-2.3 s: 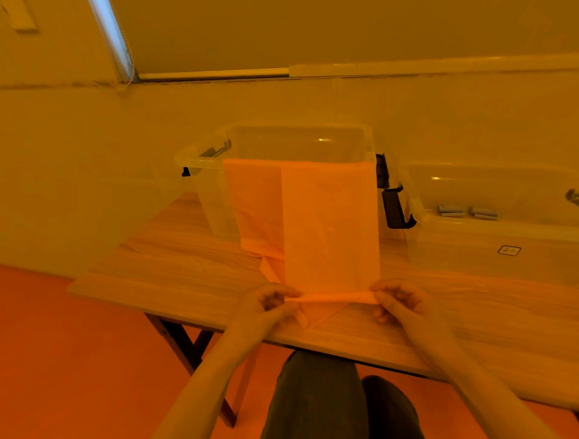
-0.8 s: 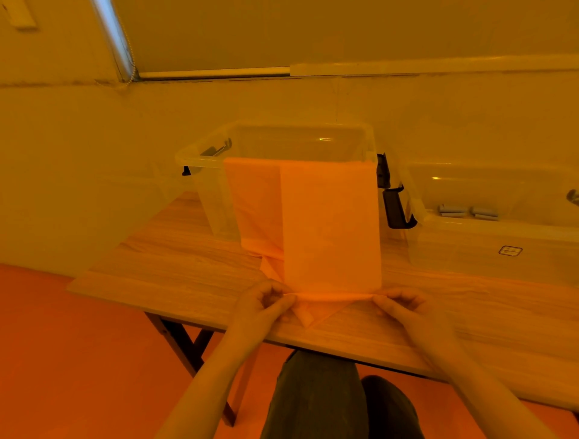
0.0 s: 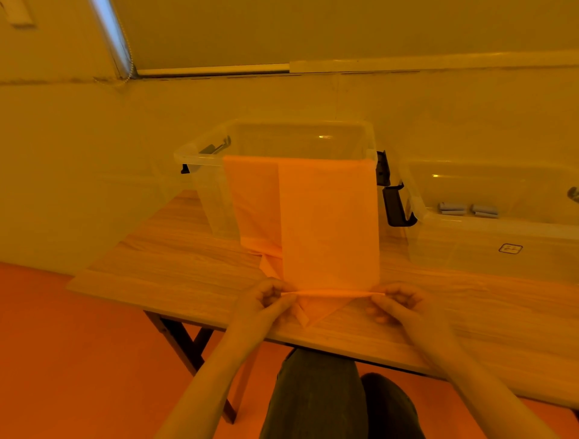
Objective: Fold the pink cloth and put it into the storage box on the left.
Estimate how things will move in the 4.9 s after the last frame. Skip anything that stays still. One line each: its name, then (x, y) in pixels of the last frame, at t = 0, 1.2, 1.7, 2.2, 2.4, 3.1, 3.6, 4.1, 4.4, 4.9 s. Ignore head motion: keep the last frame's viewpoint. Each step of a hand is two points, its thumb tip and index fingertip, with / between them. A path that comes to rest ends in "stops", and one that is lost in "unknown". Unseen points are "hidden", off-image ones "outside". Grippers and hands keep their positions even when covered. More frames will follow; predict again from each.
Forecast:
left hand: (295, 295)/(296, 294) (295, 295)/(299, 292) (292, 294)/(293, 290) (295, 296)/(298, 294) (292, 296)/(294, 292) (299, 298)/(299, 296) (294, 295)/(299, 294) (303, 305)/(296, 304) (295, 302)/(300, 298) (306, 314)/(301, 302)
right hand: (373, 297)/(369, 293) (371, 293)/(368, 291) (369, 299)/(364, 290) (372, 292)/(368, 291) (371, 293)/(369, 286) (370, 294)/(366, 295) (366, 302)/(364, 289) stops

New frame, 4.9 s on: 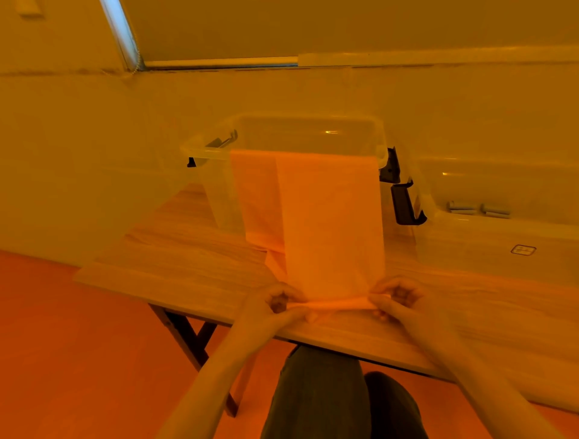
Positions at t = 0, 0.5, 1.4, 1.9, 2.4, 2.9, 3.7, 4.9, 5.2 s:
left hand: (312, 310)/(307, 298) (308, 305)/(309, 298) (305, 304)/(306, 299) (303, 303)/(306, 297) (307, 301)/(307, 291) (305, 304)/(307, 292) (305, 302)/(308, 297) (306, 307)/(306, 291) (304, 301)/(308, 295)

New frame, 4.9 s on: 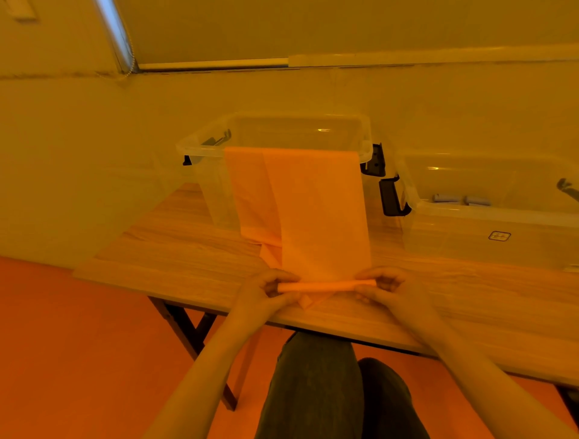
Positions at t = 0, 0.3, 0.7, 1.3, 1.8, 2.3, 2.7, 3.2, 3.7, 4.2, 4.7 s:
left hand: (298, 293)/(299, 278) (297, 288)/(301, 282) (296, 287)/(300, 277) (294, 283)/(302, 274) (295, 281)/(298, 288) (300, 291)/(298, 281) (298, 283)/(299, 284) (298, 285)/(298, 283) (291, 283)/(297, 280) (298, 288)/(301, 288) (298, 293)/(296, 282)

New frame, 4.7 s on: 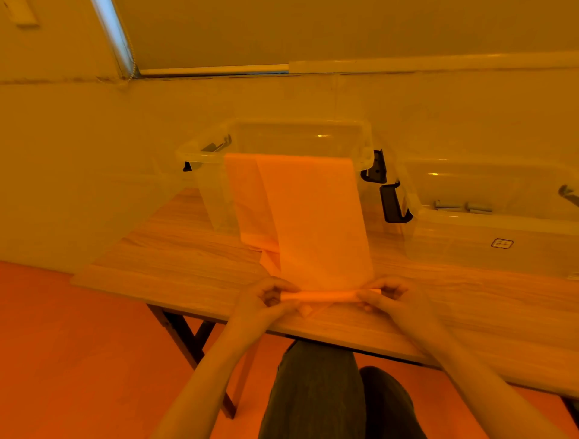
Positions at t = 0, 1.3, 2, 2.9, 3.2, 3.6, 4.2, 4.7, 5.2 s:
left hand: (299, 301)/(298, 290) (299, 296)/(302, 287) (298, 295)/(300, 287) (284, 277)/(286, 269) (287, 285)/(288, 269) (291, 284)/(287, 267) (282, 279)/(281, 267) (281, 283)/(285, 274) (280, 286)/(281, 277)
right hand: (359, 292)/(357, 291) (358, 297)/(357, 285) (361, 291)/(359, 284) (365, 276)/(363, 267) (360, 280)/(359, 266) (360, 276)/(359, 265) (356, 287)/(358, 265) (356, 276)/(353, 265) (351, 286)/(352, 273)

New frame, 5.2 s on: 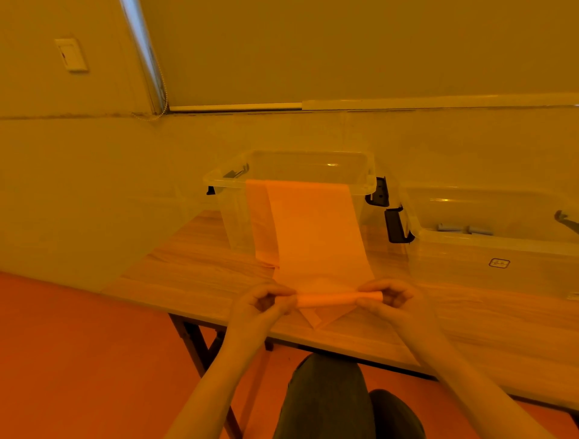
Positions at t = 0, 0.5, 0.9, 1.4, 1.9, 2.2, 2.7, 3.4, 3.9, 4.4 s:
pink cloth: (316, 247) (316, 247) (316, 247) (311, 280) (315, 291) (318, 290) stops
left hand: (293, 300)/(294, 292) (298, 303)/(297, 291) (296, 300)/(294, 286) (288, 289)/(286, 282) (285, 289)/(288, 282) (291, 295)/(290, 279) (285, 286)/(290, 278) (290, 289)/(290, 277) stops
right hand: (358, 302)/(359, 290) (361, 303)/(358, 287) (360, 302)/(360, 288) (358, 291)/(361, 277) (359, 296)/(360, 287) (359, 294)/(361, 283) (356, 300)/(359, 279) (359, 293)/(360, 275) (360, 295)/(361, 277) (362, 294)/(365, 275)

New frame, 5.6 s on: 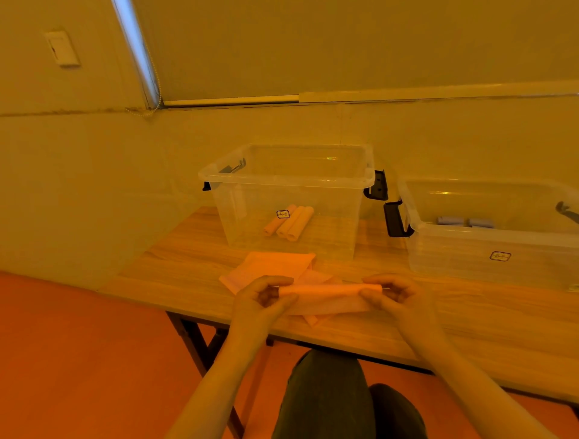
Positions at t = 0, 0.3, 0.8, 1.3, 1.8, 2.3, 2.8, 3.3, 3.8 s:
right hand: (363, 291)/(365, 279) (360, 299)/(361, 281) (360, 295)/(360, 279) (359, 298)/(360, 282) (355, 302)/(357, 284) (355, 301)/(357, 283) (353, 302)/(357, 282) (356, 302)/(358, 282) (359, 296)/(362, 277)

